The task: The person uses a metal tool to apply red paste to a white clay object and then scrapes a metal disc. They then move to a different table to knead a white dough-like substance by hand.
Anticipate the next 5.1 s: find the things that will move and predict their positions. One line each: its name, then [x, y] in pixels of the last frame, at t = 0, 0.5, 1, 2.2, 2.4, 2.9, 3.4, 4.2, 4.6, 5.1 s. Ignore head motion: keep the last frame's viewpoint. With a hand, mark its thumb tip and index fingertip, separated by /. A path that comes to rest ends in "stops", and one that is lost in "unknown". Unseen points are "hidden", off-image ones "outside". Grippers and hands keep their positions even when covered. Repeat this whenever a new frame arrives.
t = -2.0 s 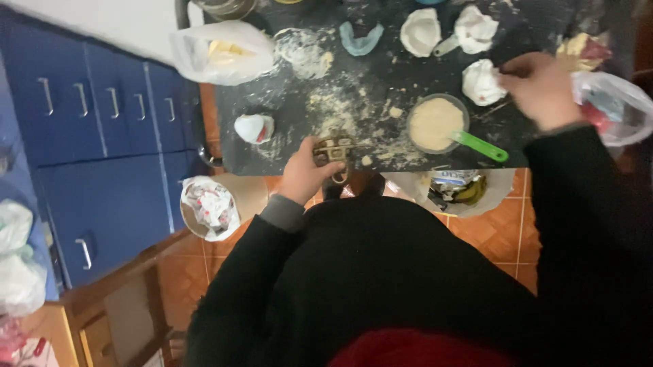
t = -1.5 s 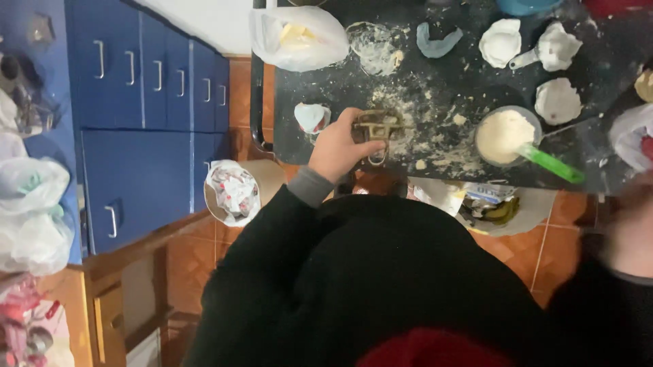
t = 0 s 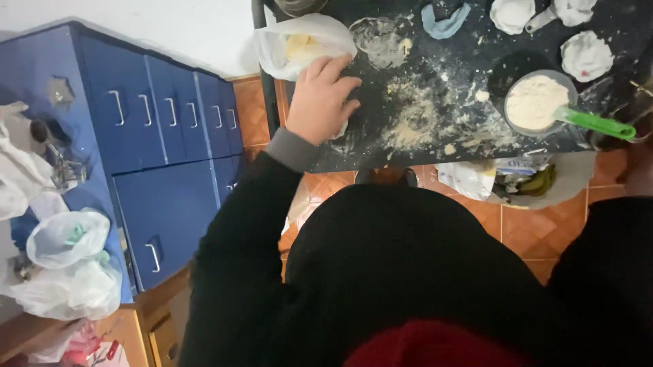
metal scraping knife: [613, 162] [613, 162] [613, 162] [588, 70] [611, 60] hidden [408, 154] [361, 67] [349, 75] [333, 86]
left hand: [352, 107]/[356, 86] [315, 103]/[302, 79] [279, 173]/[271, 145] [299, 199]/[300, 171] [300, 203]/[305, 174] [284, 170]/[281, 148] [297, 114]/[269, 93] [298, 100]/[273, 81] [301, 98]/[276, 77] [304, 99]/[281, 75]

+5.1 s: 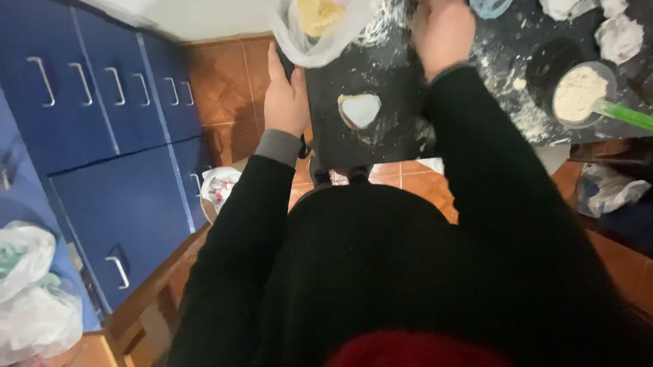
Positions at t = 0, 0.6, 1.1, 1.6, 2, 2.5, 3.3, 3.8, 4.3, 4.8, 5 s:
metal scraping knife: [410, 24] [404, 17] [405, 3] outside [421, 16] [431, 11] [419, 62] [442, 58] [424, 74] [416, 63] [422, 3]
left hand: [297, 71]/[270, 43] [302, 71]/[274, 45] [299, 66]/[274, 39] [294, 69]/[270, 40] [292, 74]/[266, 47] [290, 77]/[264, 49] [283, 70]/[257, 45] [286, 70]/[262, 43] [288, 71]/[266, 46] [290, 76]/[264, 49] [291, 77]/[265, 50]
right hand: [424, 8]/outside [411, 25]/[406, 15] [420, 1]/outside [414, 5]/outside [429, 27]/[425, 15] [431, 30]/[427, 18] [429, 64]/[426, 54] [445, 66]/[443, 54] [432, 76]/[430, 69] [429, 68]/[423, 56] [433, 18]/[431, 11]

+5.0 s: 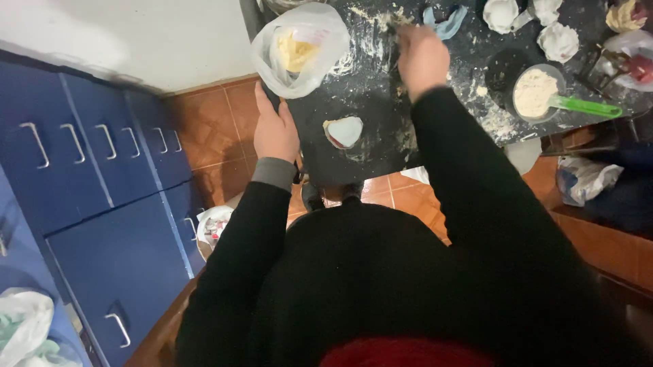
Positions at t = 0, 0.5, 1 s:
metal scraping knife: [396, 29] [388, 38] [358, 42]
right hand: [408, 41]/[405, 35] [399, 49]/[393, 40] [370, 49]/[363, 42]

